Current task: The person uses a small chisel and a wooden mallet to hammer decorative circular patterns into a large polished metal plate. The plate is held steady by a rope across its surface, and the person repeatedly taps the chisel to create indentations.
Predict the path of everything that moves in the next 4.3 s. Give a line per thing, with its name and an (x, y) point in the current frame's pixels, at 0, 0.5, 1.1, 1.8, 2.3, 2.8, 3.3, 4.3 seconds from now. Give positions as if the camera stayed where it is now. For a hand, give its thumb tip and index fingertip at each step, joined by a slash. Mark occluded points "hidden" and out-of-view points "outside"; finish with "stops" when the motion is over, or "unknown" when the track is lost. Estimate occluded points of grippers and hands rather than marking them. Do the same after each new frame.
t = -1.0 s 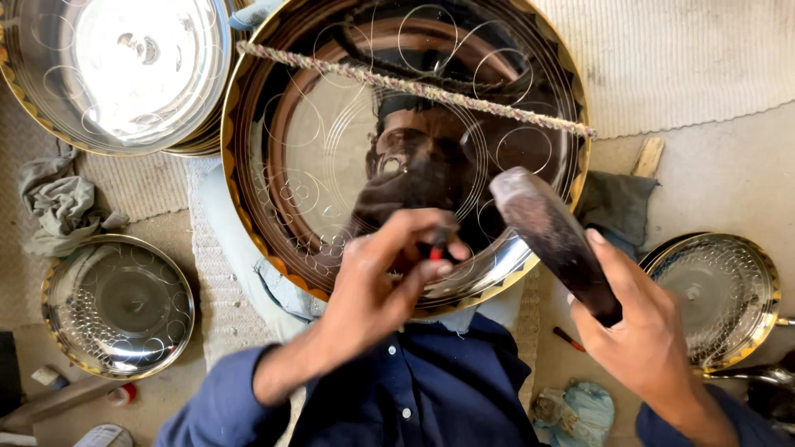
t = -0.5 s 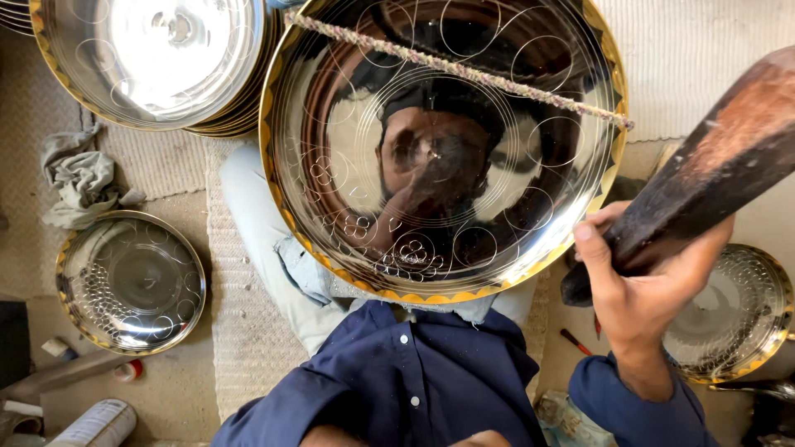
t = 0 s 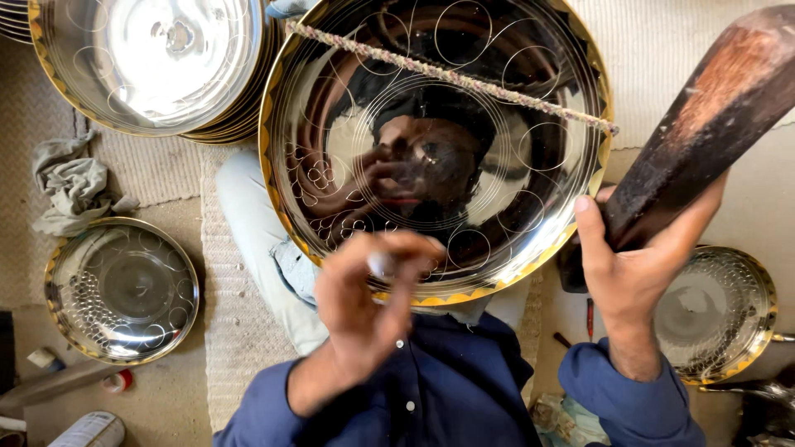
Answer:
dark wooden mallet: (681, 149) (654, 239) (700, 231) (616, 149) (563, 209) (629, 213) (564, 242) (620, 206)
small metal chisel with red band: (383, 269) (382, 184) (423, 189) (423, 194) (456, 207) (482, 222) (474, 225) (467, 212)
left hand: (417, 259)/(397, 245) (395, 201)/(381, 163) (434, 209)/(418, 168) (435, 213)/(421, 174) (452, 223)/(463, 192) (451, 235)/(494, 200) (443, 236)/(500, 211) (446, 227)/(479, 194)
right hand: (589, 211)/(707, 170) (554, 264)/(633, 235) (596, 267)/(639, 251) (637, 226)/(602, 192) (615, 266)/(611, 189) (601, 284)/(632, 214) (603, 286)/(641, 229) (602, 270)/(646, 190)

